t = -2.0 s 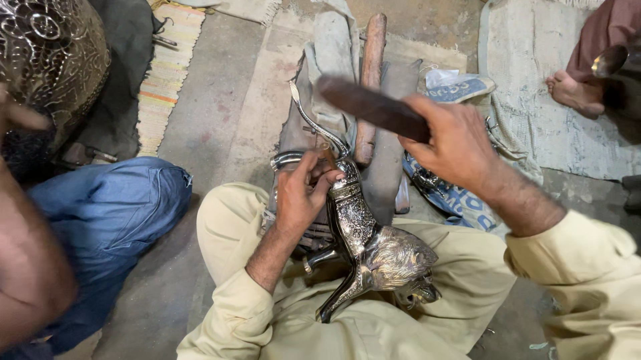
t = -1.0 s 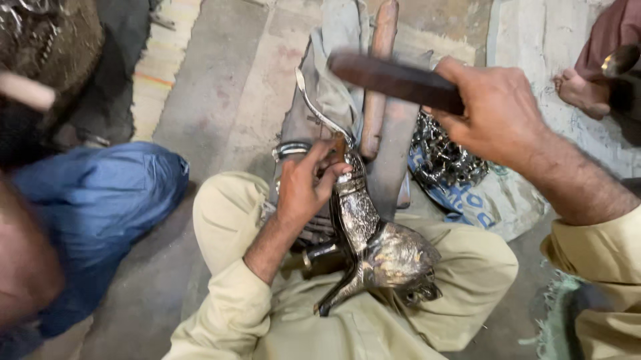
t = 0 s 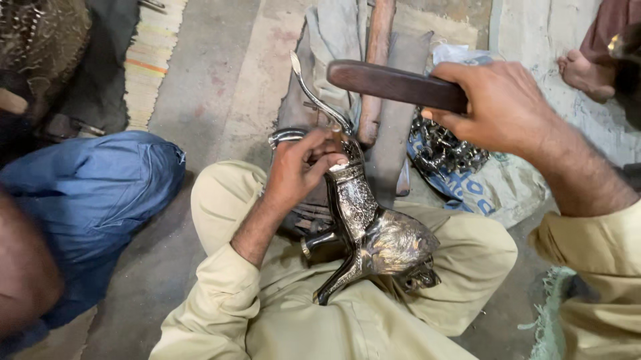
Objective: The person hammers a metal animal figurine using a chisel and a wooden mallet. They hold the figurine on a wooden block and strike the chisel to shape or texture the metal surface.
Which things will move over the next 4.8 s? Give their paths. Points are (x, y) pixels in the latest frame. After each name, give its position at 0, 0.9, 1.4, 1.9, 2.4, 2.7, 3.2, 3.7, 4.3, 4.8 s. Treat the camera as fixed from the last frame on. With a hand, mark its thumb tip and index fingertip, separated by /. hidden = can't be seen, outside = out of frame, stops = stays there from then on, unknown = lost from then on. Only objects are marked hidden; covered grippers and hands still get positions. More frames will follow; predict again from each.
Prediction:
dark flat wooden mallet stick: (436, 92) (461, 107) (479, 114) (453, 117) (459, 115) (454, 111) (472, 94) (448, 127) (474, 123) (456, 148)
small brown-handled chisel: (335, 143) (346, 144) (339, 145) (345, 151) (344, 148) (346, 149) (345, 152) (346, 156) (351, 148) (306, 115)
left hand: (341, 160)/(336, 134) (342, 162)/(346, 134) (342, 159)/(341, 129) (340, 166)/(343, 140) (336, 165)/(341, 141) (337, 161)/(343, 135) (335, 166)/(342, 143) (330, 165)/(344, 144) (332, 164)/(346, 139) (318, 137)/(315, 116)
right hand: (425, 116)/(434, 95) (454, 121)/(455, 99) (460, 133)/(450, 100) (453, 131)/(446, 105) (445, 124)/(448, 101) (453, 122)/(458, 97) (455, 112)/(465, 98) (451, 134)/(451, 105) (465, 129)/(460, 105) (447, 173)/(450, 154)

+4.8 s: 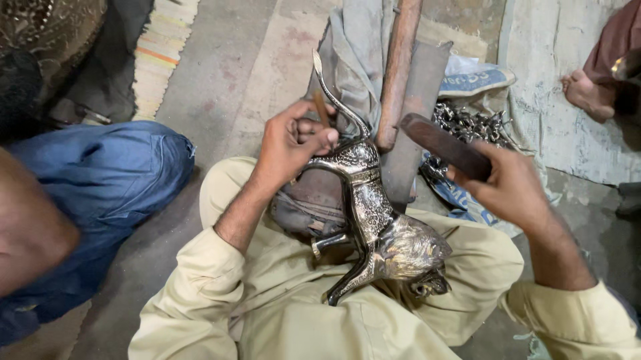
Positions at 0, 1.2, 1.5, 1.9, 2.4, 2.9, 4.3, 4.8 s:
dark flat wooden mallet stick: (465, 157) (473, 159) (514, 140) (491, 151) (524, 138) (510, 135) (492, 154) (474, 115)
small brown-handled chisel: (322, 112) (378, 157) (378, 158) (378, 160) (379, 151) (381, 146) (371, 140) (370, 133)
left hand: (333, 135)/(331, 114) (367, 168)/(385, 146) (369, 169)/(383, 147) (364, 168)/(383, 147) (364, 162)/(384, 138) (366, 162)/(379, 139) (366, 157)/(373, 129) (363, 152)/(368, 126)
right hand: (454, 181)/(458, 163) (478, 167)/(485, 146) (476, 159)/(489, 141) (471, 161)/(486, 144) (489, 153)/(507, 136) (485, 155)/(497, 138) (480, 167)/(478, 134) (477, 133)/(482, 104)

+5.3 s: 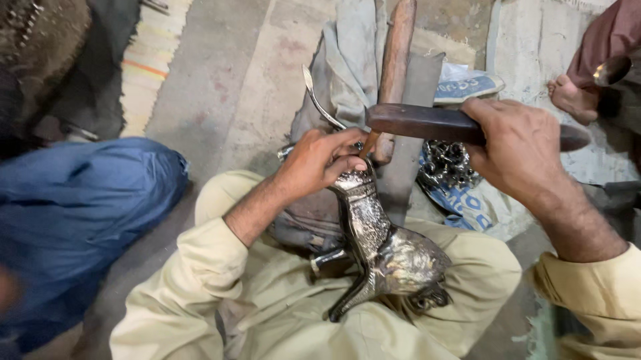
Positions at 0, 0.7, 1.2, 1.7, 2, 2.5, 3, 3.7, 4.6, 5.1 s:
dark flat wooden mallet stick: (471, 127) (471, 126) (453, 124) (442, 86) (461, 110) (456, 114) (429, 102) (430, 69) (426, 87) (483, 215)
small brown-handled chisel: (369, 145) (366, 147) (354, 139) (354, 141) (357, 134) (349, 132) (331, 131) (332, 130) (331, 132) (254, 156)
left hand: (362, 168)/(366, 141) (358, 163)/(365, 136) (351, 158)/(353, 134) (355, 161)/(354, 133) (351, 159)/(353, 133) (347, 152)/(346, 128) (343, 149)/(335, 135) (343, 147)/(333, 137) (340, 150)/(334, 139) (268, 167)/(262, 156)
right hand: (464, 142)/(468, 115) (464, 137)/(465, 109) (441, 138)/(450, 112) (449, 118)/(447, 92) (450, 121)/(450, 95) (451, 128)/(440, 101) (419, 115)/(418, 91) (415, 86)/(392, 63) (412, 94)/(390, 70) (461, 226)/(469, 217)

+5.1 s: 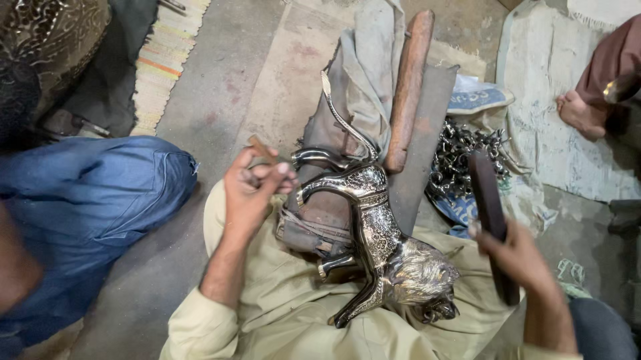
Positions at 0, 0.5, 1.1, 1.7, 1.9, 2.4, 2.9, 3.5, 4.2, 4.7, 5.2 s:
engraved metal lion figurine: (379, 232) (376, 236) (389, 226) (381, 177) (382, 178) (380, 181) (385, 198) (390, 184) stops
dark flat wooden mallet stick: (493, 225) (397, 310) (397, 310) (397, 310) (397, 310) (397, 310) (396, 317) (429, 324) (475, 277) (442, 264) (448, 257)
small brown-handled chisel: (268, 156) (282, 177) (291, 199) (313, 226) (311, 225) (270, 213) (267, 226) (264, 243) (282, 203) (292, 178) (309, 168)
left hand: (282, 168)/(276, 156) (297, 178)/(293, 174) (315, 203)/(306, 202) (340, 238)/(320, 217) (338, 239)/(314, 217) (300, 216)/(283, 207) (288, 237)/(287, 232) (268, 247)/(268, 234) (294, 215)/(286, 193) (306, 194)/(300, 174) (322, 181)/(312, 162)
right hand: (471, 234)/(479, 226) (462, 292)/(437, 276) (478, 252)/(460, 246) (466, 132)/(452, 143) (476, 146)/(468, 146) (439, 250)/(437, 245) (382, 310)/(390, 285) (424, 317)/(414, 292) (466, 275)/(463, 273) (436, 252)/(431, 253) (441, 242)/(437, 242)

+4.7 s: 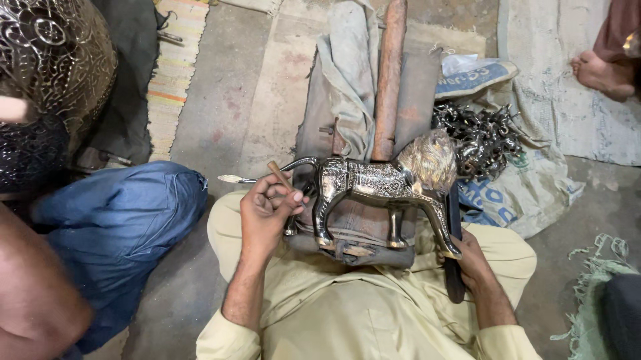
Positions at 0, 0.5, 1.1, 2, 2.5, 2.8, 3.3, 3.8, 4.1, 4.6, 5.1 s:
dark flat wooden mallet stick: (453, 245) (459, 238) (547, 137) (369, 79) (346, 88) (374, 75) (390, 83) (369, 76) (362, 89) (352, 85) (376, 89)
small brown-handled chisel: (283, 180) (297, 169) (299, 177) (303, 174) (304, 173) (302, 167) (303, 173) (306, 175) stops
left hand: (298, 194)/(290, 175) (311, 180)/(301, 162) (314, 180)/(300, 170) (316, 177)/(302, 170) (319, 175)/(306, 172) (319, 173)/(307, 172) (317, 173)/(305, 170) (321, 177)/(306, 178) (323, 179)/(305, 178) (325, 179)/(308, 176) (327, 178)/(307, 173)
right hand: (443, 233)/(440, 234) (449, 223)/(445, 223) (514, 166)/(509, 151) (325, 103)/(304, 96) (338, 104)/(313, 86) (341, 91)/(322, 90) (357, 98)/(331, 94) (334, 117)/(317, 96) (347, 97)/(326, 90) (338, 93)/(325, 78) (366, 105)/(345, 91)

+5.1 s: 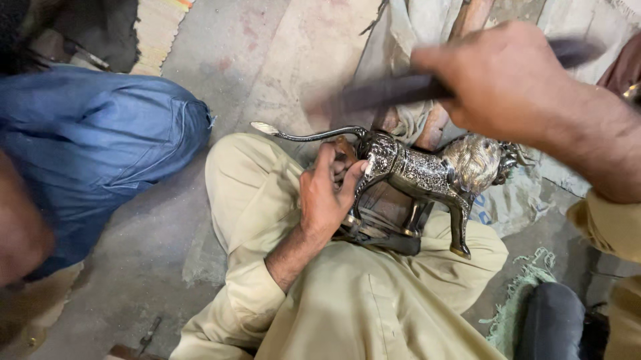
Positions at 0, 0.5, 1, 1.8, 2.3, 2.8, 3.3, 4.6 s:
dark flat wooden mallet stick: (451, 80) (479, 74) (478, 83) (466, 81) (451, 83) (451, 96) (474, 114) (465, 99)
right hand: (451, 103)/(433, 77) (463, 81)/(438, 77) (474, 97)/(445, 82) (462, 97)/(444, 75) (460, 103)/(448, 77) (456, 117)/(449, 89) (476, 131)/(459, 110) (464, 120)/(471, 100)

